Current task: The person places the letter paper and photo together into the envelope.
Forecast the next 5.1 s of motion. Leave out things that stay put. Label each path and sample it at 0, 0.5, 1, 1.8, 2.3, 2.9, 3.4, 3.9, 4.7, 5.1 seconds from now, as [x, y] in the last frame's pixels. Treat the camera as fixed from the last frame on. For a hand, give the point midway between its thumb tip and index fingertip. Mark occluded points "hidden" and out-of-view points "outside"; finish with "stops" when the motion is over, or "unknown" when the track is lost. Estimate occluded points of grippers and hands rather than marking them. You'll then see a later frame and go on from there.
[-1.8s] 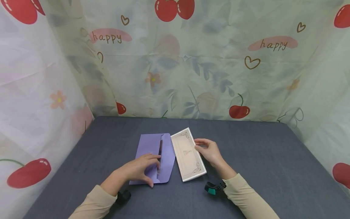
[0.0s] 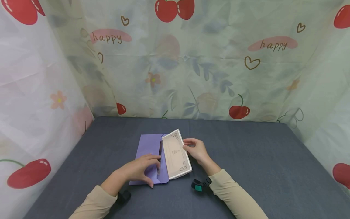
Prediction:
folded cream letter paper with ornate border: [176, 155] [175, 153] [172, 154] [169, 155] [167, 156] [166, 157] [165, 157] stops
right hand: [183, 142] [181, 142] [179, 142] [176, 145] [174, 146] [172, 147] [171, 148] [169, 148] [166, 149] [166, 149]

